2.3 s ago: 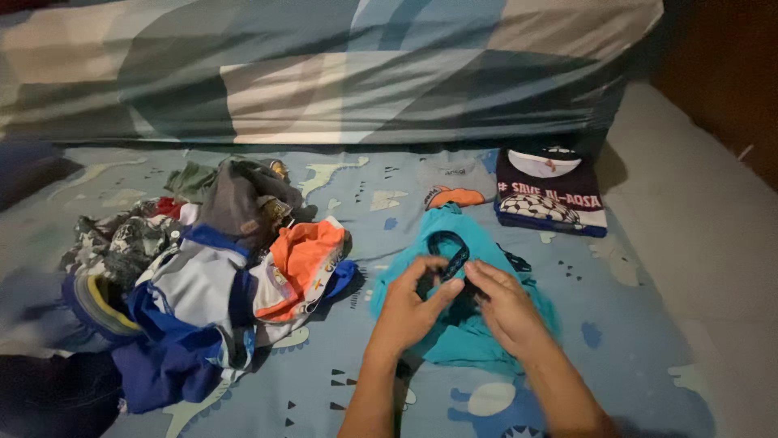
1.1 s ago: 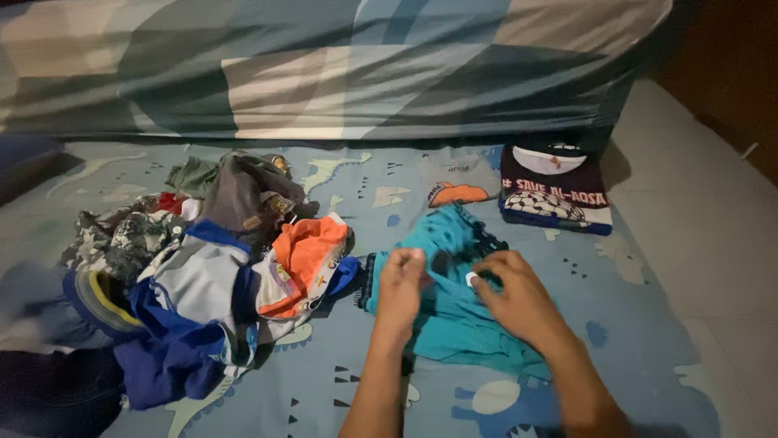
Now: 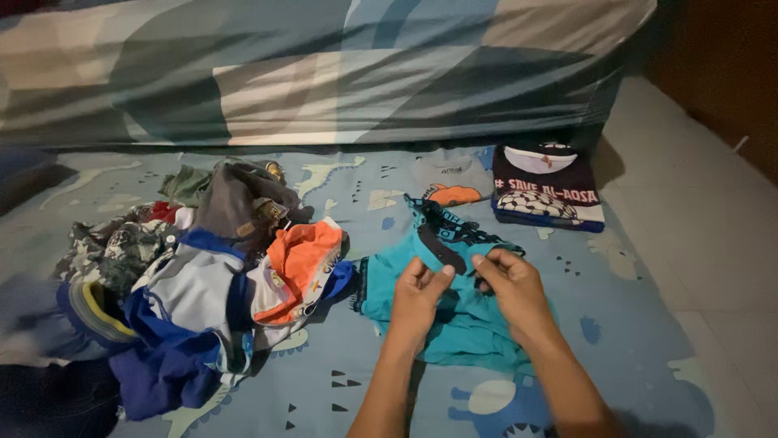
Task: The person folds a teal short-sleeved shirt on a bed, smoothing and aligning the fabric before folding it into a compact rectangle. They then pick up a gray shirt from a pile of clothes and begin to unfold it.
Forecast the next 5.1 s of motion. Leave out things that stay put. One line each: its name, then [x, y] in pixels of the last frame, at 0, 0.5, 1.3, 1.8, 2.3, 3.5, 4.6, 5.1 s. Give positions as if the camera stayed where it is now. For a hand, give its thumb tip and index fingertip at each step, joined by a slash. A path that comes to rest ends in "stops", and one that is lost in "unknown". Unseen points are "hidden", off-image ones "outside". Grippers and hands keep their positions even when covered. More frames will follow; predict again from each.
left hand: [451, 269]/[444, 272] [436, 257]/[432, 275] [447, 264]/[447, 278] [450, 268]/[446, 277] stops
right hand: [476, 259]/[476, 270] [480, 260]/[480, 256] [466, 263]/[469, 269] [463, 269]/[461, 268] [470, 273]/[464, 275] [466, 276]/[465, 275] [466, 272]/[463, 267] [472, 270]/[466, 277]

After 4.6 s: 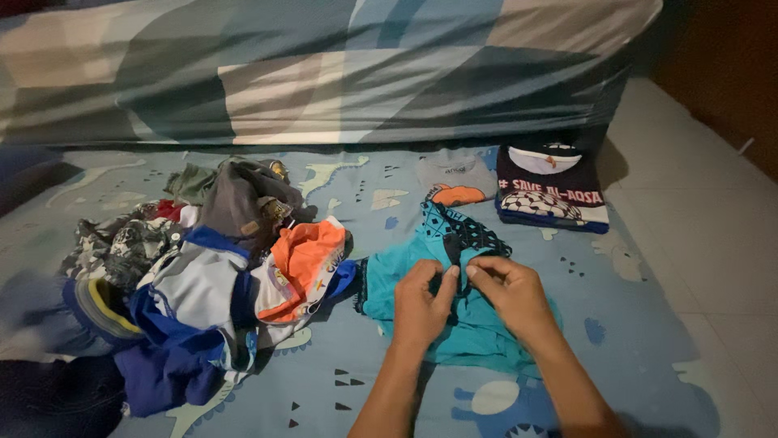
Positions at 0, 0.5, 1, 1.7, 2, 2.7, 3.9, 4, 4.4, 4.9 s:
left hand: [455, 272]/[443, 277] [457, 272]/[444, 277] [457, 273]/[445, 277] [458, 275]/[441, 298] [447, 271]/[449, 293] [448, 272]/[442, 291] [463, 287]/[450, 289] [464, 287]/[448, 292] [462, 285]/[450, 292] [462, 286]/[448, 300]
right hand: [471, 273]/[467, 268] [476, 271]/[470, 278] [480, 274]/[469, 277] [462, 285]/[467, 276] [458, 282]/[461, 272] [460, 285]/[462, 270] [470, 284]/[472, 279] [472, 283]/[471, 278] [476, 287]/[475, 282] [478, 290]/[474, 288]

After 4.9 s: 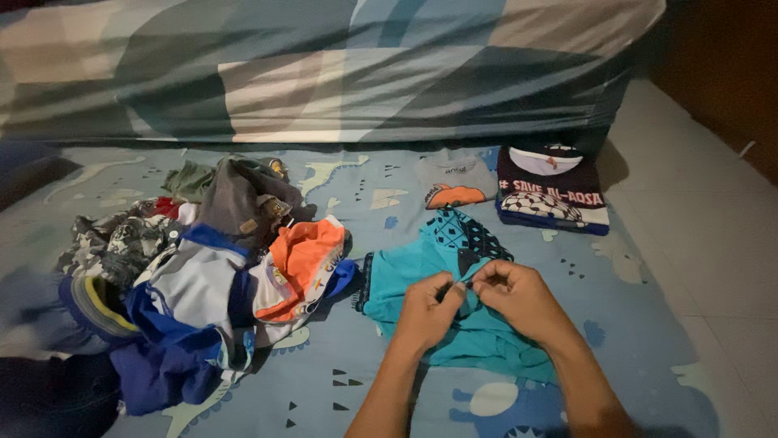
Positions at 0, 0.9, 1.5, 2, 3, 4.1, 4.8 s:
left hand: [461, 286]/[447, 300] [466, 295]/[450, 301] [464, 288]/[451, 288] [455, 275]/[450, 279] [445, 265]/[447, 277] [451, 270]/[447, 291] [424, 258]/[427, 286]
right hand: [477, 291]/[474, 288] [477, 280]/[483, 292] [477, 271]/[477, 271] [472, 273]/[468, 275] [466, 271]/[469, 265] [477, 267]/[468, 273] [476, 277]/[476, 269]

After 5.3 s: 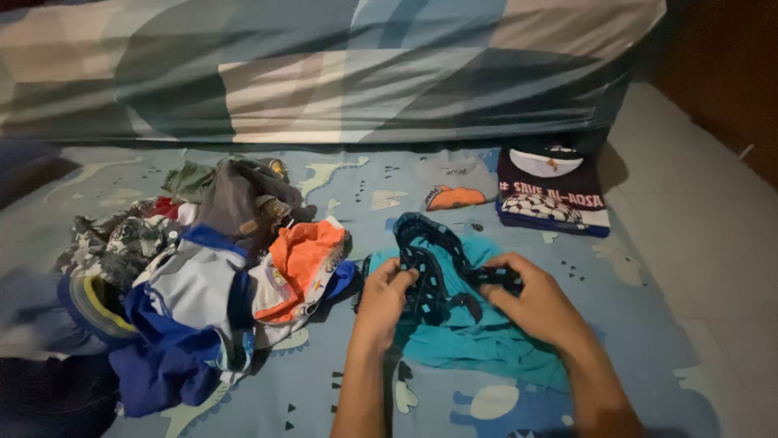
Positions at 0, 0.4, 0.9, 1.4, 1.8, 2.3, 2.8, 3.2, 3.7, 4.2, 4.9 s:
left hand: [417, 273]/[420, 268] [392, 270]/[398, 263] [424, 267]/[416, 289] [379, 261]/[391, 265] [415, 271]/[392, 250] [402, 257]/[396, 256] [366, 248]/[366, 242] [361, 246]/[358, 240] [402, 256]/[398, 244] [404, 259]/[403, 249] [391, 249]/[388, 242]
right hand: [483, 290]/[489, 275] [513, 272]/[516, 264] [490, 262]/[495, 251] [489, 260]/[490, 257] [478, 273]/[486, 258] [462, 283]/[503, 251] [457, 292]/[482, 261] [468, 277]/[479, 260] [479, 273]/[501, 267] [490, 258]/[496, 251] [457, 277]/[483, 245]

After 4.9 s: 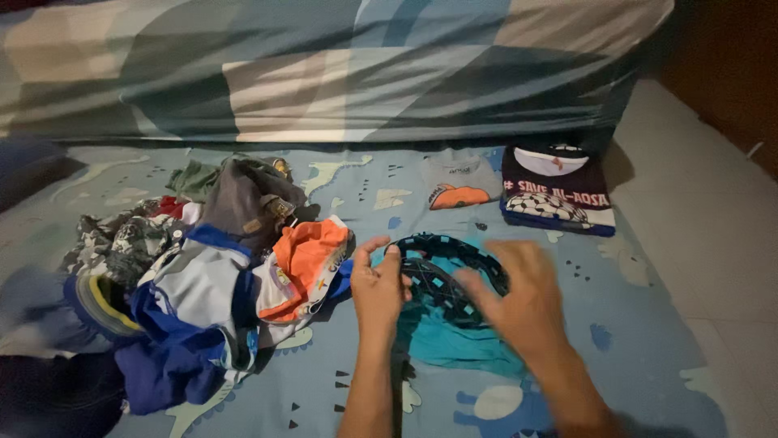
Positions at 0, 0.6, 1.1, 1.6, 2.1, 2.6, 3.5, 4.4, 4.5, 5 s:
teal short-sleeved shirt: [461, 305] [465, 307] [465, 308] [465, 304] [441, 289] [469, 308] [469, 305] [490, 275] [496, 273] [566, 329]
left hand: [396, 249]/[392, 242] [423, 283]/[422, 271] [408, 265]/[406, 256] [393, 262]/[387, 258] [340, 262]/[347, 251] [389, 272]/[365, 244] [378, 313]/[366, 302] [350, 205]/[337, 189] [344, 200]/[333, 181] [342, 178]/[315, 155]
right hand: [462, 277]/[489, 245] [478, 297]/[472, 293] [498, 268]/[485, 263] [492, 269]/[508, 249] [476, 348]/[474, 331] [570, 265]/[587, 270] [598, 232]/[582, 231] [762, 152]/[711, 166] outside/[716, 159] outside

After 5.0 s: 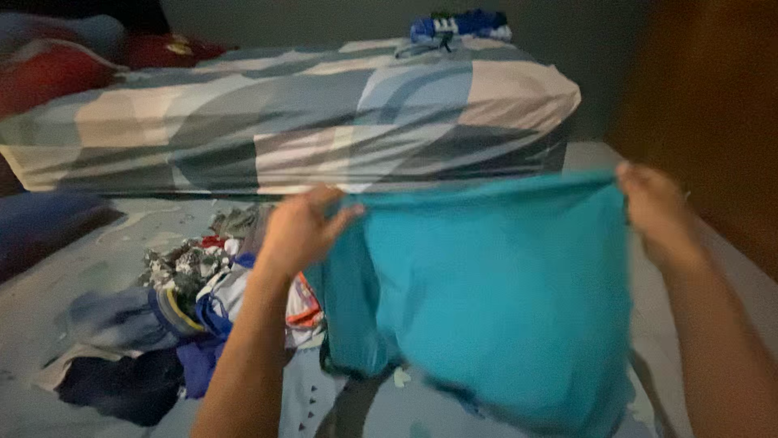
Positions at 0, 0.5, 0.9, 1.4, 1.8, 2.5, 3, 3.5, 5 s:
teal short-sleeved shirt: [486, 292] [471, 327] [475, 328] [482, 327] [469, 316] [467, 315] [467, 320] [486, 333] [451, 365]
left hand: [359, 205]/[342, 195] [364, 259]/[363, 245] [377, 274]/[378, 260] [349, 279]/[347, 265] [313, 254]/[305, 248] [289, 258]/[289, 238] [311, 261]/[307, 255] [245, 254]/[242, 229] [335, 299]/[340, 284]
right hand: [624, 162]/[611, 187] [620, 218]/[605, 230] [623, 224]/[613, 225] [646, 227]/[639, 234] [596, 236]/[606, 205] [599, 233]/[630, 194] [602, 232]/[630, 196] [647, 259]/[666, 230] [563, 300]/[578, 274]

